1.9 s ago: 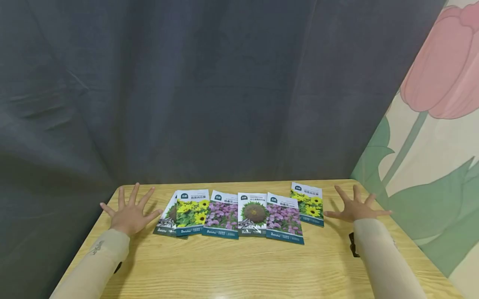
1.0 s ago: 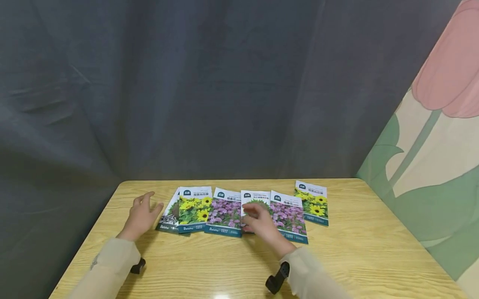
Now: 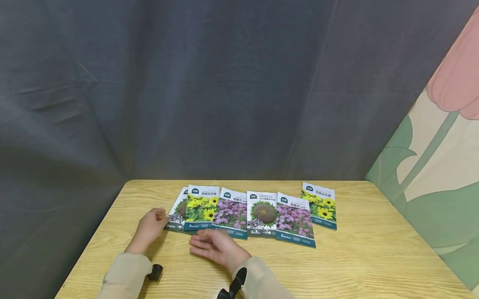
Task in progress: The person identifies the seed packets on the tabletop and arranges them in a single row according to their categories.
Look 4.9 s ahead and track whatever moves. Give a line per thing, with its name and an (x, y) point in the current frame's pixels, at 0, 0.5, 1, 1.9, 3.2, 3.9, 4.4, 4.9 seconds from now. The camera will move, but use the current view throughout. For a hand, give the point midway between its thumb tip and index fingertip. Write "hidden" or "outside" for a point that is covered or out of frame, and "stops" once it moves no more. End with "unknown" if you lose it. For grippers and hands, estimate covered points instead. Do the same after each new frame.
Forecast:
white sunflower-head seed packet: (180, 211) (184, 210) (179, 210) (171, 230) (149, 261) (147, 263) stops
left hand: (171, 214) (175, 215) (168, 214) (157, 220) (145, 237) (141, 241) stops
right hand: (203, 233) (207, 227) (201, 229) (194, 252) (169, 279) stops

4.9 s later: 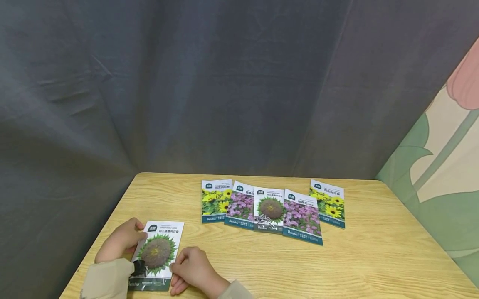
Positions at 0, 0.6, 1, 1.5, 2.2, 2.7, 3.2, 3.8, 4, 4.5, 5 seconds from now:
white sunflower-head seed packet: (269, 210) (269, 210) (269, 210) (269, 210) (269, 210) (269, 208) (269, 207) (270, 204) (267, 203) (252, 209) (240, 223)
left hand: (149, 234) (151, 221) (164, 215) (197, 208) (249, 207) (262, 209) (261, 207) (265, 207) (261, 207) (241, 212) (227, 215)
right hand: (175, 269) (180, 266) (198, 251) (246, 215) (273, 210) (276, 215) (277, 215) (277, 209) (278, 208) (274, 208) (261, 215)

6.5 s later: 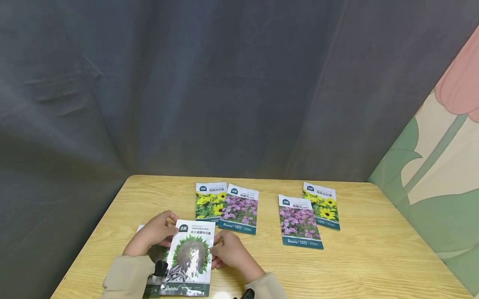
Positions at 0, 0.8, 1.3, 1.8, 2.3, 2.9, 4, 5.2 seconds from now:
left hand: (183, 226) (180, 228) (181, 229) (181, 229) (182, 222) (194, 209) (201, 199) (205, 196)
right hand: (216, 248) (214, 249) (214, 251) (214, 251) (214, 249) (222, 227) (221, 201) (219, 204)

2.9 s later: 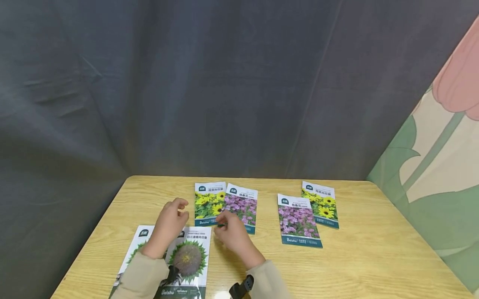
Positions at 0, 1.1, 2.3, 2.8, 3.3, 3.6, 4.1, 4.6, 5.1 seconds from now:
yellow flower seed packet: (210, 203) (208, 203) (211, 196) (212, 190) (213, 202) (221, 213) (228, 232) (231, 249) (228, 259)
left hand: (193, 209) (200, 199) (204, 196) (200, 193) (200, 202) (207, 210) (214, 223) (218, 240) (214, 248)
right hand: (221, 226) (220, 201) (218, 203) (231, 190) (237, 199) (247, 200) (253, 208) (253, 221) (250, 230)

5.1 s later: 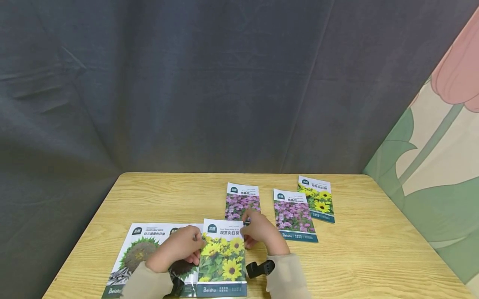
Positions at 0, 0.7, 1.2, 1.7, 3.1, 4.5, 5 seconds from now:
yellow flower seed packet: (222, 257) (218, 256) (218, 257) (219, 258) (211, 263) stops
left hand: (209, 246) (206, 247) (206, 247) (206, 249) (239, 224) (316, 210) (327, 218)
right hand: (245, 227) (244, 226) (244, 230) (243, 230) (267, 210) (338, 202) (339, 204)

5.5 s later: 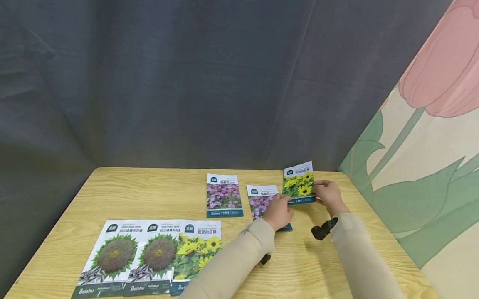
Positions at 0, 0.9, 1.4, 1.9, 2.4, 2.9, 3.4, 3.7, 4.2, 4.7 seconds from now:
yellow flower seed packet: (299, 183) (281, 182) (274, 190) (264, 209) (253, 232) (243, 248) (241, 253) stops
left hand: (297, 203) (271, 194) (262, 202) (251, 221) (240, 245) (231, 260) (229, 267) (228, 269) (227, 268) (228, 264)
right hand: (319, 187) (304, 187) (296, 188) (287, 196) (274, 214) (265, 228) stops

